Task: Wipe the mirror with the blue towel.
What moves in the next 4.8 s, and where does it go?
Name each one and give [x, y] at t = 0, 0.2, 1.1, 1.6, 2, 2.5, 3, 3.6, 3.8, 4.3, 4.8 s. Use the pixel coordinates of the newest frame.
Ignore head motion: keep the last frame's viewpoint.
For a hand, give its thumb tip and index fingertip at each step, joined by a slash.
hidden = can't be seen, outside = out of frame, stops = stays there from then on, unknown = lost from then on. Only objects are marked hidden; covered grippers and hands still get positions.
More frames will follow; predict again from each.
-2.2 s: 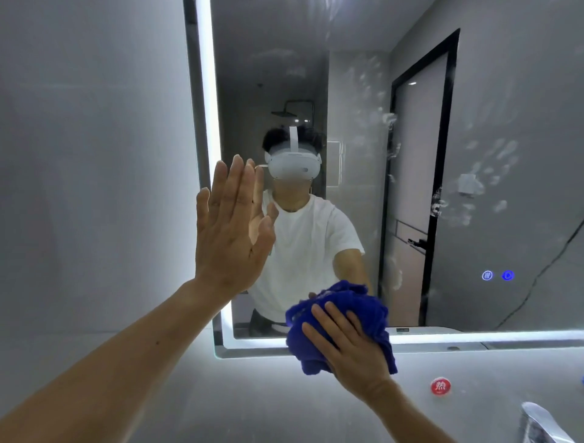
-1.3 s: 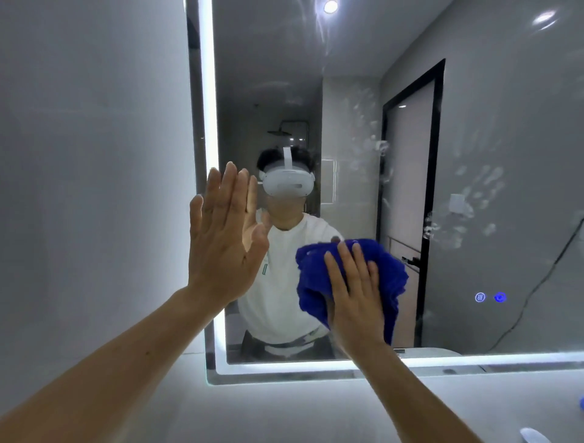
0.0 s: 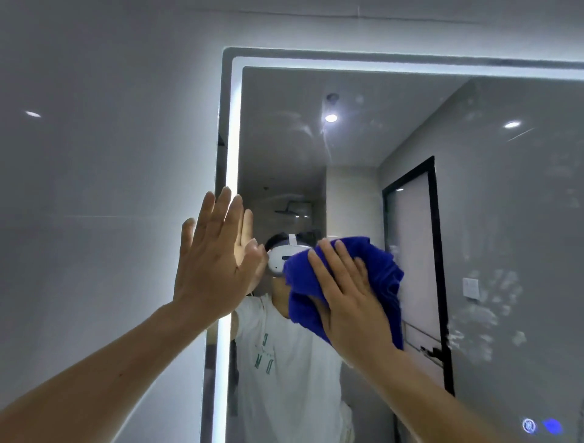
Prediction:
blue towel: [345, 288] [366, 258] [351, 175] [324, 260] [324, 144] [375, 171] [347, 203] [342, 179] [378, 164] [312, 124] [376, 115]
left hand: [256, 237]/[239, 193] [246, 230]/[231, 185] [234, 202]/[219, 154] [241, 190]/[226, 142] [226, 174]/[212, 125] [246, 161]/[229, 113] [256, 157]/[240, 108] [257, 140]/[239, 94] [257, 140]/[241, 96] [249, 119]/[231, 76] [263, 111]/[245, 67]
right hand: [313, 294]/[315, 254] [334, 242]/[343, 210] [325, 149]/[341, 121] [302, 280]/[289, 239] [295, 120]/[308, 89] [352, 150]/[362, 115] [316, 198]/[318, 161] [310, 173]/[314, 138] [351, 143]/[362, 110] [280, 109]/[285, 77] [352, 90]/[364, 60]

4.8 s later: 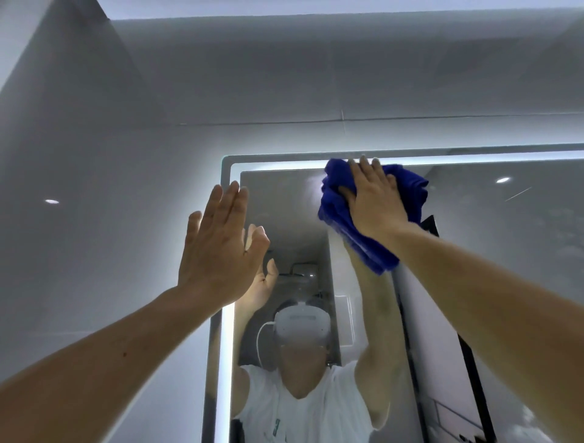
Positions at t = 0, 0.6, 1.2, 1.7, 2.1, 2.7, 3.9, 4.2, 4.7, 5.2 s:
blue towel: [371, 206] [362, 244] [380, 263] [375, 230] [376, 361] outside outside outside outside outside
left hand: [259, 226]/[241, 183] [275, 224]/[257, 183] [300, 225]/[277, 184] [317, 261]/[296, 218] [309, 302]/[288, 253] [322, 409]/[304, 348] outside outside outside outside
right hand: [345, 186]/[353, 159] [334, 239]/[325, 208] [347, 258]/[343, 224] [346, 212]/[355, 182] [336, 358]/[339, 313] outside outside outside outside outside

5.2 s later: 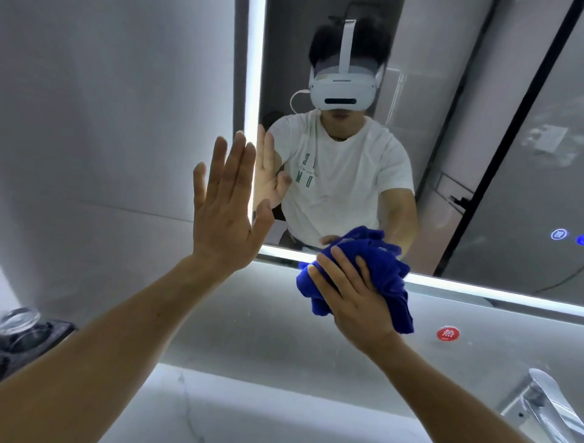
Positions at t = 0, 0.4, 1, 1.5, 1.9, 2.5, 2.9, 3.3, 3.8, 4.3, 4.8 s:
blue towel: [356, 281] [269, 257] [455, 264] [436, 261] [511, 166] [479, 195] outside [520, 113] outside outside outside
left hand: [267, 190]/[246, 142] [222, 188]/[201, 136] [327, 190]/[318, 140] [369, 181]/[366, 125] [401, 153]/[401, 88] [428, 75]/outside [414, 21]/outside outside outside outside outside
right hand: [347, 292]/[323, 263] [247, 268]/[227, 239] [423, 261]/[431, 230] [401, 261]/[415, 230] [469, 150]/[499, 105] [438, 189]/[457, 148] outside [488, 89]/[516, 37] outside outside outside

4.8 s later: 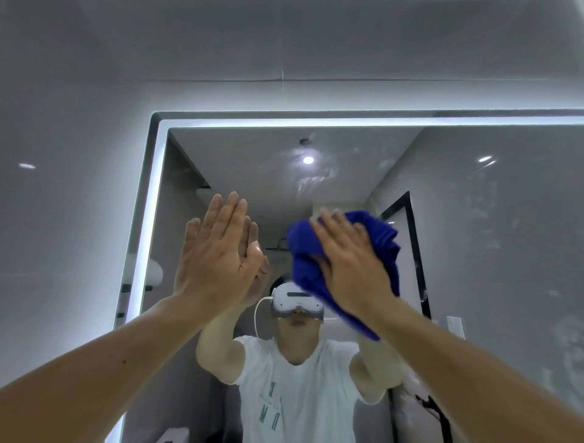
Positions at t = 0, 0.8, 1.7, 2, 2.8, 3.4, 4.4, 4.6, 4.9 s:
blue towel: [344, 265] [372, 194] [345, 151] [309, 179] [330, 246] [355, 263] [381, 412] [378, 329] outside
left hand: [251, 240]/[240, 196] [257, 191]/[244, 148] [262, 168]/[251, 124] [253, 157]/[239, 116] [265, 209]/[252, 168] [265, 290]/[251, 240] [276, 396]/[251, 337] [278, 385]/[252, 330] [297, 419]/[276, 355]
right hand: [316, 254]/[314, 222] [349, 171]/[353, 143] [322, 124]/[329, 98] [280, 166]/[277, 140] [297, 240]/[299, 209] [327, 240]/[334, 210] [347, 394]/[349, 347] [348, 306]/[359, 273] outside

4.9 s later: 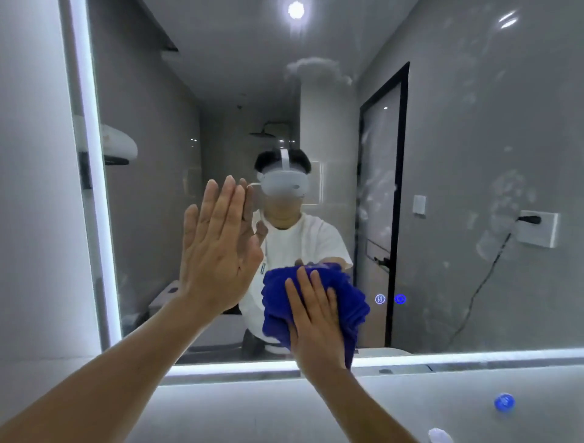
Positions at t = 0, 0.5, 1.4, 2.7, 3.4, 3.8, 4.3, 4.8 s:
blue towel: [314, 309] [330, 260] [317, 360] [263, 359] [150, 347] [274, 321] [321, 330] [375, 244]
left hand: [254, 234]/[237, 188] [262, 251]/[241, 207] [270, 299]/[256, 255] [142, 329]/[119, 288] [74, 321]/[55, 280] [155, 299]/[136, 260] [261, 287]/[244, 247] [288, 261]/[267, 216]
right hand: [285, 323]/[292, 277] [307, 250]/[315, 218] [309, 370]/[286, 339] [266, 368]/[225, 348] [127, 362]/[96, 336] [256, 325]/[249, 292] [299, 340]/[295, 298] [348, 241]/[350, 205]

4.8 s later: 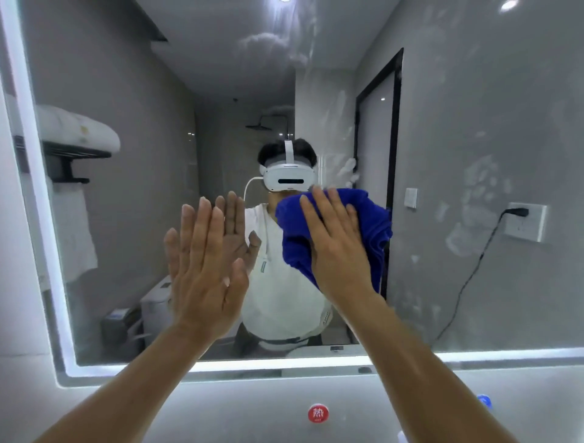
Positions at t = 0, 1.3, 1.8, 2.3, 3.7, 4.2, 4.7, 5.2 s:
blue towel: [334, 237] [359, 150] [370, 171] [296, 156] [298, 78] [338, 9] [343, 67] outside
left hand: [233, 255]/[209, 208] [233, 193]/[210, 148] [230, 140]/[213, 83] [217, 102]/[200, 37] [203, 18]/outside outside outside outside
right hand: [307, 235]/[308, 196] [332, 121]/[352, 92] [342, 152]/[347, 118] [260, 159]/[260, 123] [247, 78]/[272, 17] outside [311, 41]/outside outside

